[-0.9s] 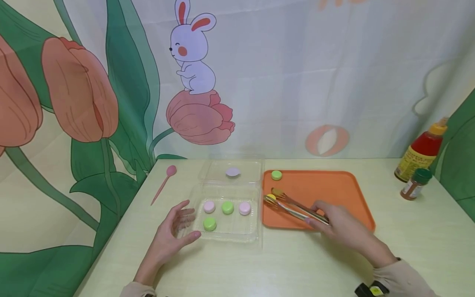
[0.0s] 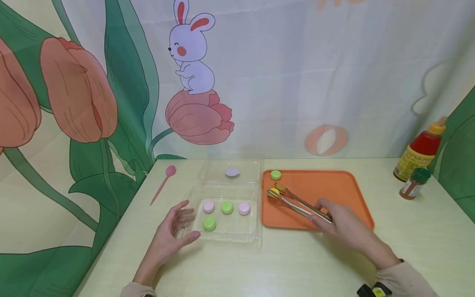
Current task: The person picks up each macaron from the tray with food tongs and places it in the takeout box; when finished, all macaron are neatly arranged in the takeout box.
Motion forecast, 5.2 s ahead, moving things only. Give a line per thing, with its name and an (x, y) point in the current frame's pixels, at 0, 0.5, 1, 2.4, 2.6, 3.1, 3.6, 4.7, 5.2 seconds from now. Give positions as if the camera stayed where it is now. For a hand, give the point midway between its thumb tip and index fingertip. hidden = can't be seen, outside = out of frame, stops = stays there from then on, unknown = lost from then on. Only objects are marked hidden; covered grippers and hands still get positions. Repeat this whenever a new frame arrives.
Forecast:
metal food tongs: (303, 206) (305, 189) (282, 194) (252, 223) (253, 224) (265, 187) (295, 162) (293, 184) (293, 186)
yellow macaron: (274, 193) (276, 171) (248, 177) (225, 223) stops
right hand: (304, 211) (307, 198) (287, 204) (260, 223) (260, 223) (273, 195) (295, 170) (293, 189) (292, 193)

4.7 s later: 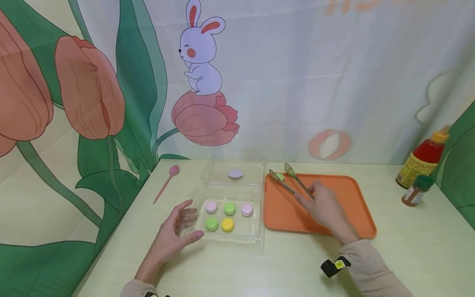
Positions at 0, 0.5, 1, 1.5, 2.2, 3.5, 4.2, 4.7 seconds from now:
metal food tongs: (297, 186) (296, 189) (296, 189) (303, 177) (286, 183) (265, 225) (263, 225) (279, 202)
green macaron: (279, 177) (280, 178) (280, 176) (285, 163) (262, 165) (245, 221) (246, 225) (245, 227)
right hand: (296, 191) (296, 196) (297, 196) (301, 186) (293, 196) (271, 228) (269, 228) (284, 210)

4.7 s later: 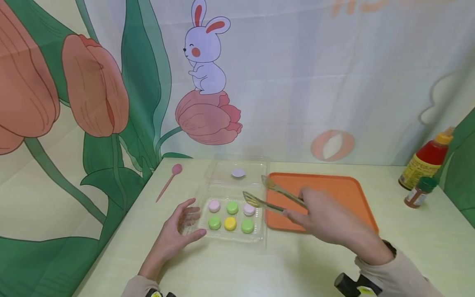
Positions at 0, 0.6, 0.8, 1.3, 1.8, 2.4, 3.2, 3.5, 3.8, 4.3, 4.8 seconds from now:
metal food tongs: (284, 201) (364, 181) (382, 191) (403, 217) (405, 228) (405, 232) (405, 238) stops
left hand: (204, 209) (204, 208) (203, 209) (204, 209) (204, 209) (204, 209) (200, 205) (197, 193) (197, 177) (206, 171) (207, 175)
right hand: (287, 209) (358, 187) (377, 197) (397, 221) (401, 239) (402, 243) (331, 187) (305, 177) (287, 170) (270, 168) (264, 175)

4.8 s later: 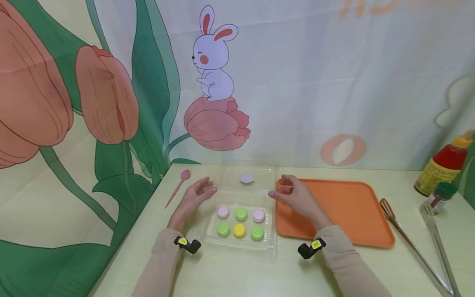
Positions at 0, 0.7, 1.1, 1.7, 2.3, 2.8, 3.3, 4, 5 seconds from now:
left hand: (215, 180) (217, 182) (216, 180) (204, 174) (198, 191) (201, 209) (204, 218) stops
right hand: (273, 181) (271, 183) (272, 181) (275, 185) (274, 190) (272, 210) (270, 217) (268, 220) (269, 221)

